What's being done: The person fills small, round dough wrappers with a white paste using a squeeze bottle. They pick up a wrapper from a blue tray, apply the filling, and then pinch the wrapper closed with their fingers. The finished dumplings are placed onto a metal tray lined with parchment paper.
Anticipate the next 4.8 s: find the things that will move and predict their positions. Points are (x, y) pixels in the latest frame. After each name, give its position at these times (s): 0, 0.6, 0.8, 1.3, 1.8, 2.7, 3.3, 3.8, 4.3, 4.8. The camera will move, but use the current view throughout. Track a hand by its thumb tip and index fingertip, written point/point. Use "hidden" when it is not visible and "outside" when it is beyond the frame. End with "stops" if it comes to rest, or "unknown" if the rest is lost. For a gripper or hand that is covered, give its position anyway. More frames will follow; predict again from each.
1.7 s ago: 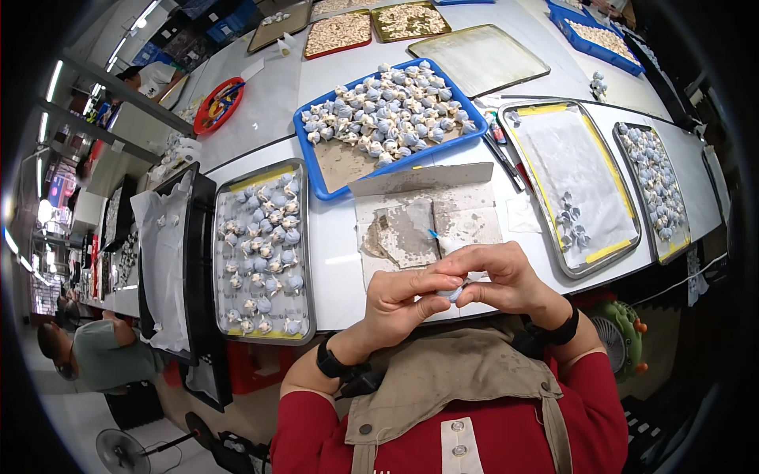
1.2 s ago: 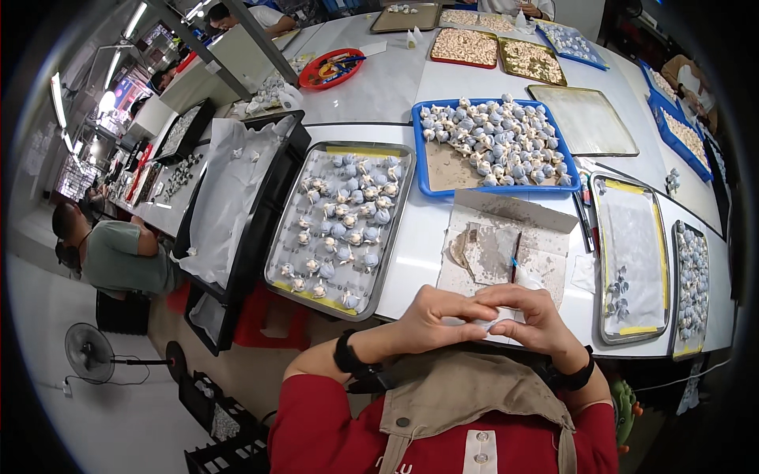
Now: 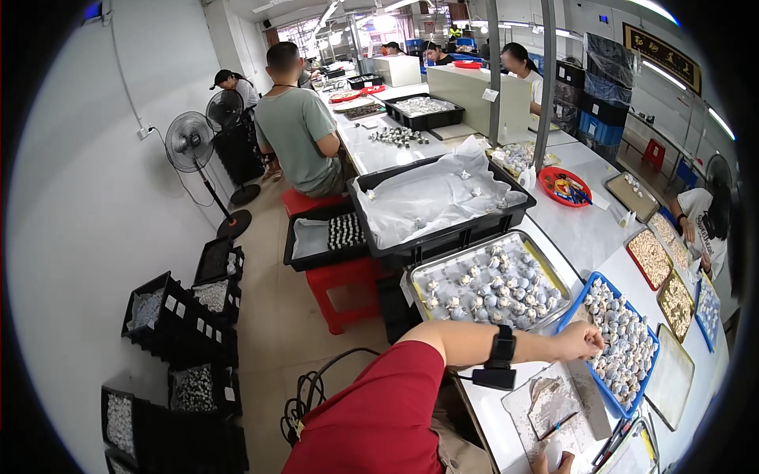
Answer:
white squeeze bottle with blue nozzle: (554, 453) (584, 465) outside (580, 468) (581, 467) (568, 455) (565, 448) stops
small round blue and white piece: hidden (551, 427) (546, 432) (541, 430) (542, 430) (542, 438) (542, 440) (540, 440) (546, 441) (553, 451)
small pale blue cap: hidden hidden hidden hidden hidden hidden outside (544, 442) (548, 441) (555, 451)
left hand: (597, 354)/(599, 351) (547, 434)/(560, 423) (540, 440)/(554, 427) (536, 441)/(548, 427) (539, 436)/(550, 423) (538, 437)/(549, 432) (539, 443)/(551, 435) (548, 428)/(552, 433) (539, 445)/(551, 438) (541, 455)/(562, 446)
right hand: (544, 455)/(562, 450) outside/(579, 472) outside (553, 468)/(570, 472) (557, 467)/(571, 473) (565, 464)/(570, 465) outside/(601, 473) (530, 451)/(555, 435) (542, 451)/(550, 450) (553, 456)/(579, 441)

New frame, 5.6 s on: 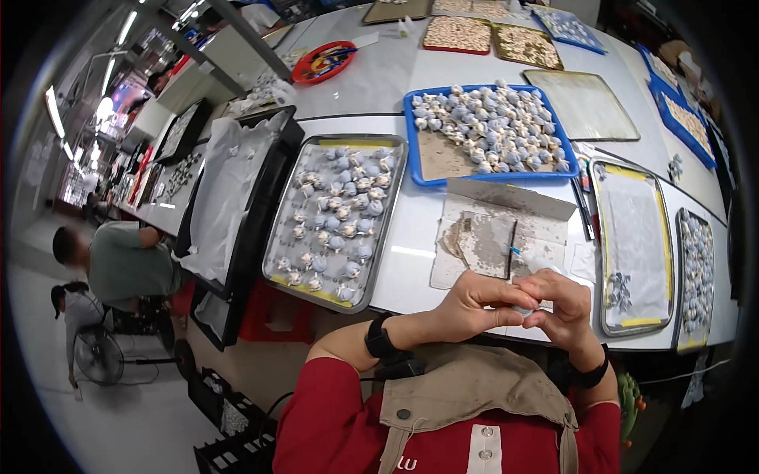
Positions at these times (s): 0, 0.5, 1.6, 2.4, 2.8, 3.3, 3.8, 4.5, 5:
white squeeze bottle with blue nozzle: (535, 265) (535, 265) (535, 265) (570, 277) (573, 283) (565, 294) (556, 292) (558, 292) (542, 261)
small round blue and white piece: hidden hidden (438, 148) (501, 265) (500, 268) stops
left hand: (519, 322)/(532, 306) (379, 212)/(372, 206) (442, 152)/(445, 142) (491, 256)/(505, 250) (491, 264)/(499, 246) (500, 287)/(500, 258) (498, 286)/(500, 263) (495, 281)/(493, 262) (496, 281)/(503, 255)
right hand: (518, 328)/(521, 291) (538, 281)/(539, 267) (554, 268)/(557, 255) (559, 283)/(568, 270) (565, 287)/(579, 275) (547, 298)/(570, 285) (537, 294)/(562, 283) (539, 293)/(562, 282) (574, 267)/(580, 263)

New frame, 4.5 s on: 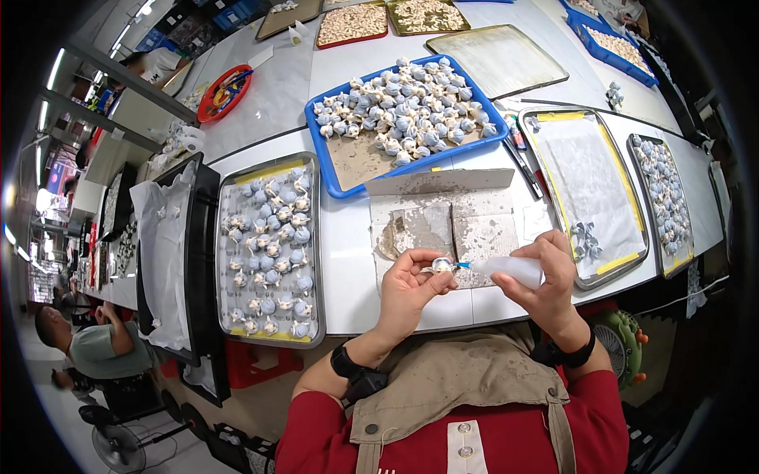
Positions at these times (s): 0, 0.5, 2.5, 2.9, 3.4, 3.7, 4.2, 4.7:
white squeeze bottle with blue nozzle: (517, 271) (493, 242) stops
small round blue and white piece: (442, 267) (446, 265) (464, 265) (474, 278) (486, 297) (407, 285) hidden hidden
small pale blue cap: hidden hidden (467, 264) (475, 277) (488, 297) (408, 284) hidden hidden
left hand: (447, 275)/(439, 255) (446, 276)/(448, 245) (467, 275)/(468, 253) (470, 295)/(477, 263) (483, 313)/(492, 289) (414, 295)/(412, 272) (368, 150)/(366, 140) (352, 165)/(354, 149)
right hand: (496, 276)/(519, 259) (530, 234)/(536, 227) (478, 271)/(486, 268) (473, 297)/(461, 248) (487, 318)/(476, 274) (480, 291)/(471, 264) (507, 248)/(503, 239) (542, 129)/(537, 120)

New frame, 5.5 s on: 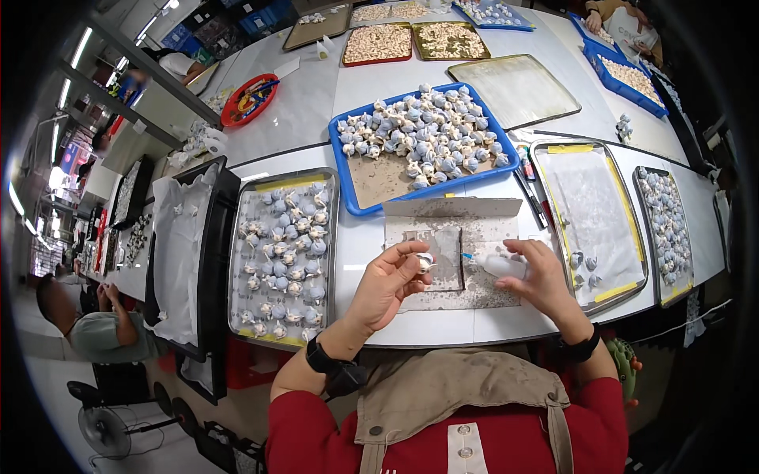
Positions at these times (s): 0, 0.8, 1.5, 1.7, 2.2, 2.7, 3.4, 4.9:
white squeeze bottle with blue nozzle: (503, 264) (515, 297) (516, 293) (513, 291) (507, 257) (483, 266) stops
small round blue and white piece: (423, 262) (446, 283) (449, 285) (450, 285) (443, 283) (456, 288) (462, 288) (477, 312)
small pale blue cap: (562, 222) (562, 222) (562, 222) (562, 222) (562, 222) (564, 224) (467, 287) (500, 312)
left hand: (415, 260)/(423, 243) (451, 297)/(445, 273) (450, 293)/(446, 271) (451, 294)/(447, 271) (444, 291)/(442, 270) (458, 298)/(461, 276) (459, 289)/(463, 267) (475, 325)/(485, 305)
right hand: (502, 276)/(510, 249) (501, 298)/(522, 281) (502, 294)/(524, 280) (498, 293)/(520, 279) (502, 259)/(513, 252) (571, 227)/(563, 206) (465, 297)/(472, 273) (477, 327)/(468, 284)

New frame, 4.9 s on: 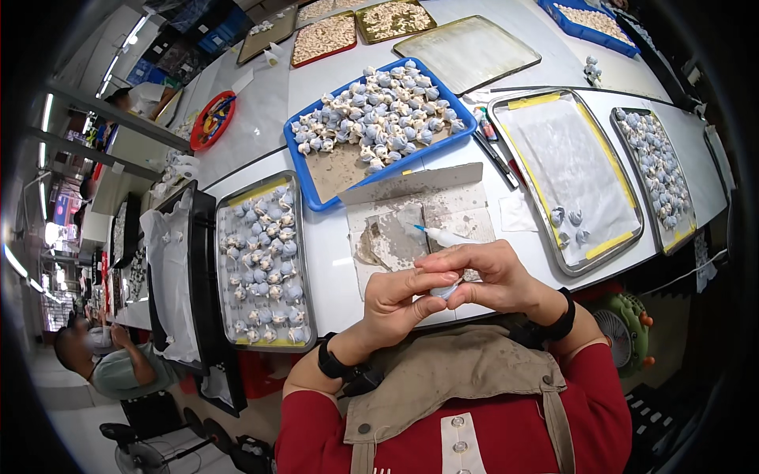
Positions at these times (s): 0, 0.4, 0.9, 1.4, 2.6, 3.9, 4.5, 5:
white squeeze bottle with blue nozzle: (452, 239) (452, 239) (452, 239) (452, 239) (486, 272) (469, 239) (462, 225) (462, 225)
small round blue and white piece: (444, 290) (397, 287) hidden hidden hidden hidden hidden hidden
small round blue and white piece: hidden hidden hidden (344, 173) (419, 266) (422, 268) (439, 266) (441, 272)
small pale blue cap: (445, 290) (383, 293) hidden hidden hidden hidden hidden hidden
small pale blue cap: (557, 216) (557, 216) (557, 216) (557, 216) (557, 216) (557, 216) (560, 205) (440, 271)
left hand: (444, 305)/(452, 282) (401, 295)/(402, 273) (349, 169)/(349, 159) (355, 179)/(345, 162) (427, 277)/(421, 250) (420, 278)/(419, 251) (441, 275)/(442, 251) (442, 280)/(444, 248)
right hand: (446, 306)/(429, 263) (441, 294)/(427, 257) (475, 247)/(472, 240) (473, 249)/(478, 217) (472, 276)/(493, 258) (473, 240)/(484, 224) (559, 213)/(568, 199) (446, 284)/(452, 261)

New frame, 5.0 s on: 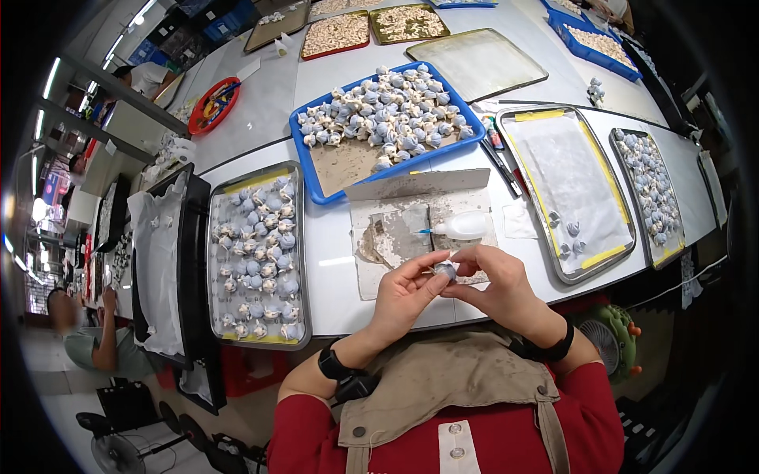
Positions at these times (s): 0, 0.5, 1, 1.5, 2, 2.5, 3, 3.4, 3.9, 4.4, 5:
white squeeze bottle with blue nozzle: (465, 226) (465, 226) (465, 226) (465, 226) (465, 226) (465, 226) (465, 226) (470, 235) (506, 257) (489, 271) (492, 265)
small round blue and white piece: (444, 273) (440, 275) (450, 283) (455, 296) (381, 285) hidden hidden hidden hidden hidden hidden
small round blue and white piece: hidden hidden hidden hidden hidden hidden (343, 173) (415, 264) (426, 263) (424, 269) (421, 269)
small pale blue cap: (446, 270) (440, 274) (455, 280) (460, 296) (379, 285) hidden hidden hidden hidden hidden hidden
left hand: (444, 280)/(446, 249) (438, 279)/(444, 260) (445, 296)/(454, 267) (451, 310)/(462, 287) (388, 291)/(389, 271) (381, 161)/(371, 156) (350, 179)/(347, 168) (411, 263)/(417, 244) (431, 273)/(428, 253) (430, 277)/(427, 256) (422, 272)/(421, 254)
right hand: (448, 285)/(455, 261) (449, 283)/(454, 277) (453, 294)/(449, 241) (458, 313)/(445, 269) (436, 296)/(425, 254) (479, 244)/(476, 237) (481, 227)/(481, 204) (472, 249)/(481, 223) (501, 259)/(515, 243) (475, 277)/(496, 256) (479, 270)/(499, 253)

